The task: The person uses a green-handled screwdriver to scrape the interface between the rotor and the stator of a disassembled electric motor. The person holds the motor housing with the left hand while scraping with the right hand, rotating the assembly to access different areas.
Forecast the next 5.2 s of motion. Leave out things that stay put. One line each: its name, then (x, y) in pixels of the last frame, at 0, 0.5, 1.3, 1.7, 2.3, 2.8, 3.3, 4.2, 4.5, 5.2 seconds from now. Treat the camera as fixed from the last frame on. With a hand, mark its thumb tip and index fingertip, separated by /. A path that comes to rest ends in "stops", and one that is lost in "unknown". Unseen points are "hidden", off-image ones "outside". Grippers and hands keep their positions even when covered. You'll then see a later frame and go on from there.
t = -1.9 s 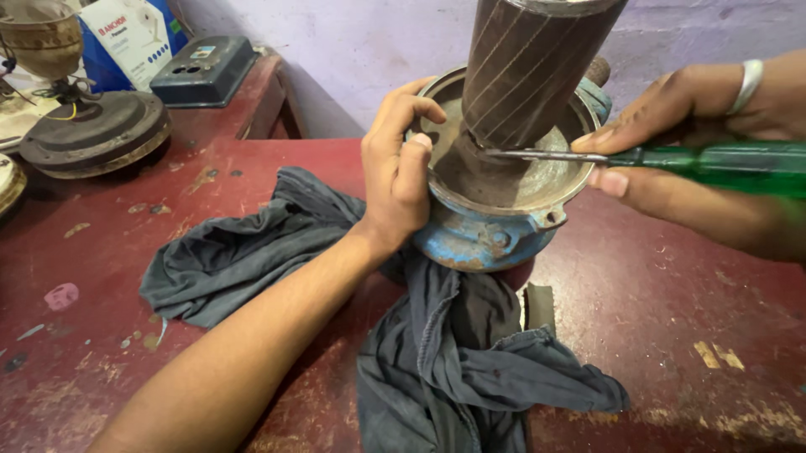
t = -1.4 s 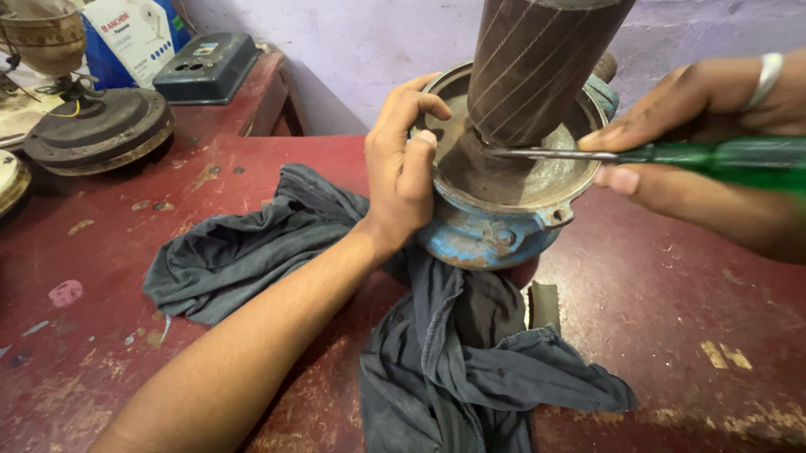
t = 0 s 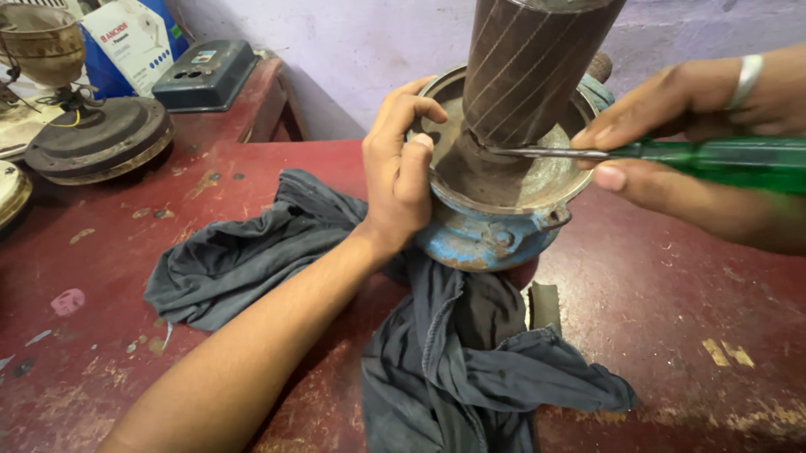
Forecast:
green-handled screwdriver: (670, 155) (681, 155) (651, 174) (657, 178) (647, 177) (669, 176) (654, 178) (672, 173) stops
right hand: (612, 167)/(620, 153) (615, 168)/(616, 163) (593, 178)/(583, 165) (590, 184)/(577, 170) (587, 178)/(581, 160) (589, 180)/(578, 173) (587, 167)/(580, 152) (599, 175)/(585, 171) (590, 180)/(581, 173) (592, 165)/(580, 163)

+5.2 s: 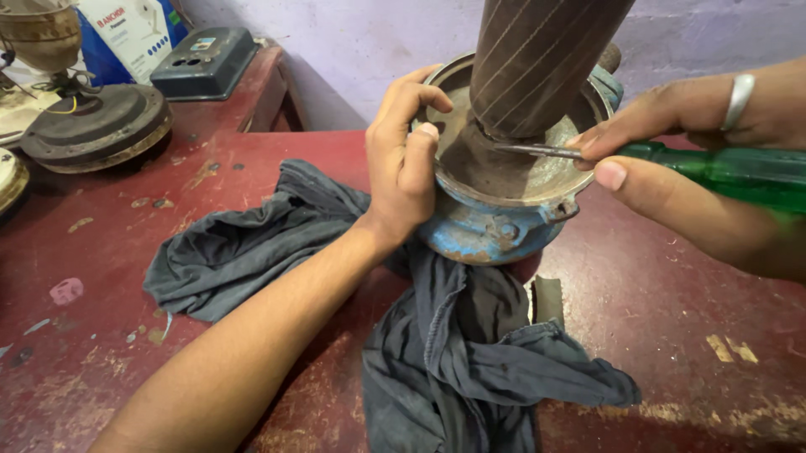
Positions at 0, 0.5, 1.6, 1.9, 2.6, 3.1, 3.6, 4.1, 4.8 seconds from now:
green-handled screwdriver: (683, 162) (672, 164) (672, 161) (662, 165) (664, 171) (668, 175) (640, 178) (688, 173) (798, 225)
right hand: (602, 157)/(590, 155) (604, 166)/(593, 153) (593, 170)/(586, 157) (594, 174)/(589, 160) (596, 166)/(589, 147) (588, 168)/(576, 156) (573, 171)/(566, 151) (613, 176)/(601, 164) (788, 158)/(735, 139)

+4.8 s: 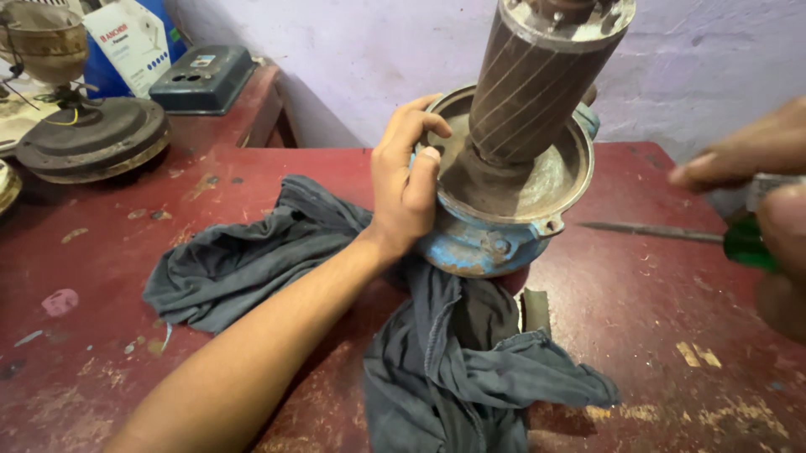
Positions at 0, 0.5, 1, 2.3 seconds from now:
green-handled screwdriver: (746, 242) (725, 249) (756, 238) (610, 68)
left hand: (430, 154)/(443, 131) (444, 152)/(445, 138) (446, 147)/(461, 81) (454, 124)/(447, 89)
right hand: (734, 185)/(693, 168) (681, 221)/(690, 219) (713, 217)/(716, 196) (562, 77)/(540, 67)

